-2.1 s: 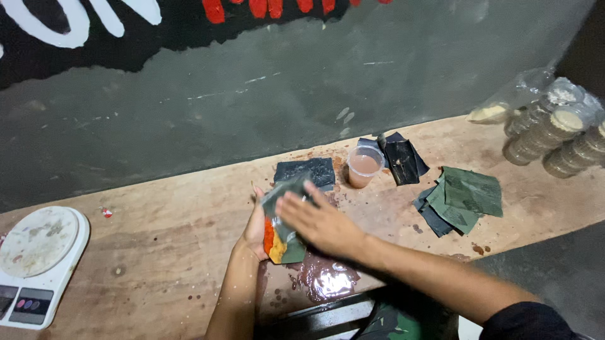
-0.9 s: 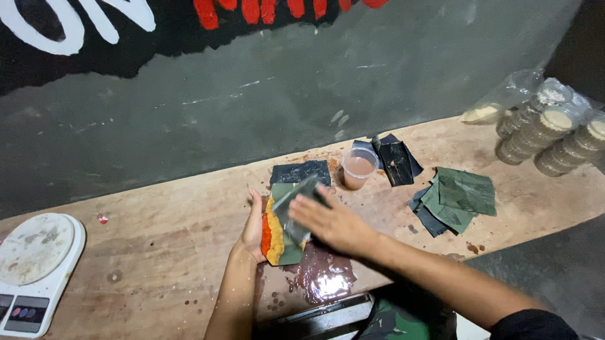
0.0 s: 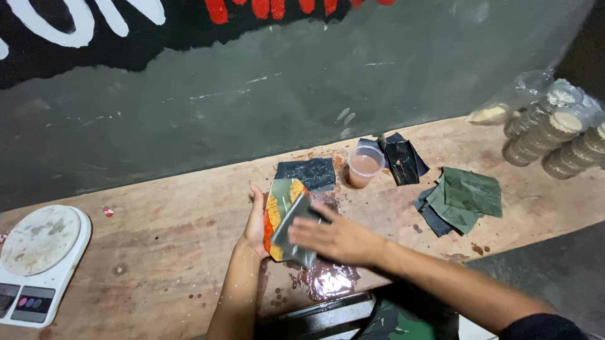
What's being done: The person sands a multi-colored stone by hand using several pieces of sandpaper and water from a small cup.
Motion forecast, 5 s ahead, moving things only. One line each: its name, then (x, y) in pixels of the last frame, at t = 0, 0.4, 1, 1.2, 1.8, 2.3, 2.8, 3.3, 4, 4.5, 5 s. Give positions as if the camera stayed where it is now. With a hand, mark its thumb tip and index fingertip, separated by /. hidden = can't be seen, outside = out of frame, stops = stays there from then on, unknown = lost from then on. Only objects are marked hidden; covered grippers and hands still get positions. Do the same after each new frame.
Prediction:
folded dark gray-green sandpaper sheet: (299, 229) (289, 250) (286, 240) (287, 218) (284, 221) (284, 223) (290, 213) (291, 216) (307, 187) (309, 201) (312, 216)
left hand: (254, 183)/(299, 192) (257, 182)/(303, 192) (262, 195)/(306, 216) (261, 186)/(303, 205) (264, 182)/(291, 208) (259, 190)/(293, 199) (256, 183)/(296, 193) (251, 188)/(297, 198) (259, 194)/(304, 201) (265, 186)/(300, 192) (262, 185)/(298, 189)
right hand: (310, 255)/(290, 239) (307, 266)/(282, 264) (301, 248)/(278, 253) (298, 228)/(275, 226) (299, 236)/(271, 237) (305, 239)/(272, 239) (304, 240)/(277, 235) (308, 239)/(279, 235) (315, 203)/(291, 187) (311, 232)/(298, 206) (320, 238)/(299, 224)

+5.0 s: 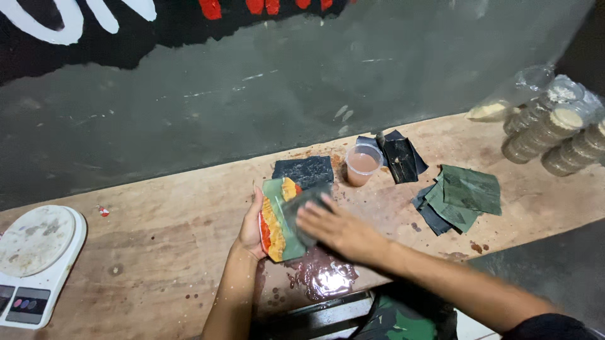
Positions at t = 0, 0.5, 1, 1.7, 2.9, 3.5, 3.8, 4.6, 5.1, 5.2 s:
green, yellow and red striped stone: (283, 219) (281, 216) (275, 211) (274, 210) (281, 216) (282, 214) (282, 220) stops
folded dark gray-green sandpaper sheet: (310, 214) (303, 238) (303, 239) (309, 228) (285, 227) (287, 220) (297, 183) (286, 202) (290, 180) (292, 181)
left hand: (259, 184)/(295, 187) (253, 188)/(291, 188) (245, 189)/(284, 183) (241, 185)/(275, 179) (251, 186)/(293, 190) (250, 188)/(296, 193) (255, 183)/(297, 183) (238, 194)/(270, 194) (254, 185)/(296, 186) (255, 183)/(297, 183)
right hand: (318, 237)/(296, 223) (327, 247)/(288, 252) (315, 259)/(289, 250) (321, 246)/(293, 229) (305, 228)/(277, 220) (298, 245)/(274, 231) (317, 203)/(288, 189) (304, 222)/(278, 216) (299, 200)/(275, 183) (301, 200)/(275, 181)

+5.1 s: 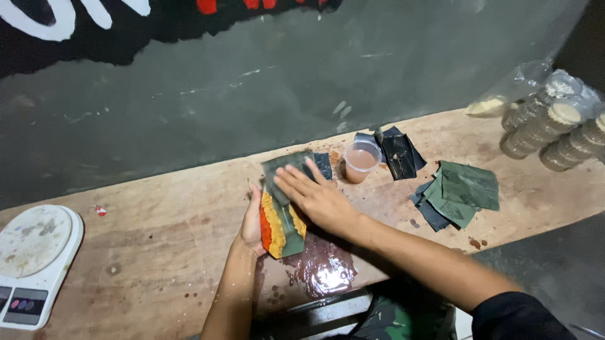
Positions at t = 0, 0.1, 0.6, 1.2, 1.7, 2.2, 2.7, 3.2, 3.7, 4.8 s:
green, yellow and red striped stone: (283, 218) (283, 217) (283, 216) (279, 205) (275, 206) (268, 201) (276, 207) (280, 212) (284, 214) (282, 217)
folded dark gray-green sandpaper sheet: (290, 176) (291, 177) (291, 195) (281, 229) (302, 227) (300, 218) (308, 197) (307, 181) (301, 182) (281, 201)
left hand: (253, 181)/(296, 181) (255, 179)/(297, 179) (250, 183)/(287, 182) (252, 180)/(293, 183) (245, 182)/(281, 176) (232, 181)/(269, 172) (238, 182)/(278, 175) (243, 181)/(285, 178) (252, 180)/(293, 178) (249, 185)/(286, 181)
right hand: (299, 196)/(275, 179) (301, 196)/(275, 176) (307, 217)/(277, 202) (297, 253)/(272, 246) (315, 249)/(290, 241) (315, 240)/(286, 226) (318, 220)/(295, 201) (313, 201)/(291, 181) (311, 204)/(286, 183) (298, 222)/(267, 207)

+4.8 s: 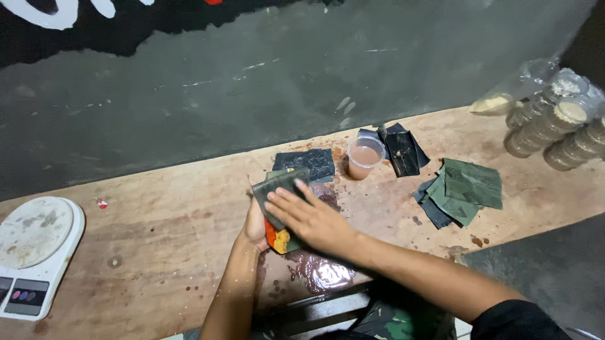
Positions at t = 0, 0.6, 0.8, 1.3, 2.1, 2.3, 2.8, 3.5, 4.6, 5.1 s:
green, yellow and red striped stone: (283, 214) (288, 207) (285, 203) (275, 197) (284, 197) (281, 205) (264, 204) (269, 206) (275, 210) (277, 211)
folded dark gray-green sandpaper sheet: (282, 198) (306, 170) (313, 185) (310, 210) (323, 189) (305, 224) (306, 211) (343, 189) (337, 201) (378, 149)
left hand: (250, 182)/(286, 179) (288, 199)/(283, 183) (282, 192)/(280, 180) (276, 213)/(272, 182) (259, 197)/(270, 174) (262, 204)/(271, 163) (220, 193)/(257, 168) (228, 184)/(266, 166) (236, 186)/(280, 171) (239, 184)/(278, 171)
right hand: (299, 219)/(268, 205) (324, 184)/(298, 160) (330, 194)/(307, 175) (325, 216)/(303, 196) (312, 200)/(307, 194) (312, 204)/(300, 201) (317, 205)/(301, 204) (351, 189)/(348, 177) (345, 184)/(335, 169) (377, 145)/(375, 143)

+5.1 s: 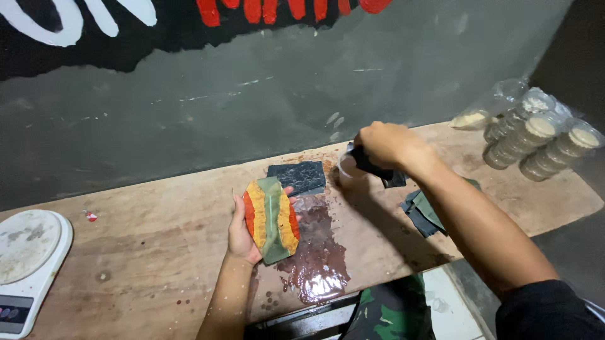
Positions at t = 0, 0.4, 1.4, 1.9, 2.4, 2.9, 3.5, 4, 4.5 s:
green, yellow and red striped stone: (271, 220) (272, 220) (274, 222) (274, 225) (276, 230) (276, 229) (278, 233) (280, 229) (280, 228)
folded dark gray-green sandpaper sheet: (369, 161) (353, 149) (344, 143) (278, 214) (278, 208) (276, 219) (282, 201) (289, 187) (290, 202)
left hand: (235, 194)/(272, 181) (238, 193)/(279, 183) (241, 192)/(282, 186) (240, 196)/(278, 192) (235, 197)/(274, 199) (245, 202)/(280, 203) (243, 194)/(281, 196) (251, 191)/(296, 194) (232, 200)/(277, 199)
right hand: (367, 157)/(365, 155) (341, 173)/(346, 169) (363, 136)/(356, 143) (285, 238)/(265, 215) (284, 228)/(264, 211) (282, 238)/(256, 223) (295, 220)/(269, 205) (303, 206)/(278, 187) (298, 219)/(274, 202)

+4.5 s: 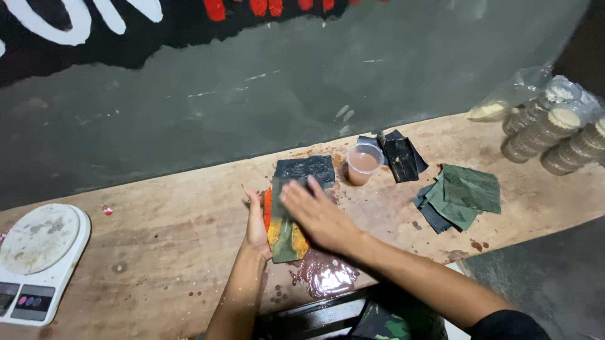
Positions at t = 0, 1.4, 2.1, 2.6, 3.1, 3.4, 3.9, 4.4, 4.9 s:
folded dark gray-green sandpaper sheet: (296, 198) (284, 216) (294, 182) (286, 214) (285, 212) (291, 189) (292, 195) (300, 182) (299, 188)
right hand: (304, 215)/(280, 198) (284, 243)/(268, 224) (294, 200)/(280, 178) (283, 242)/(267, 223) (285, 234)/(266, 219) (292, 211)/(274, 192) (289, 217)/(272, 200) (305, 201)/(288, 180) (303, 207)/(286, 188)

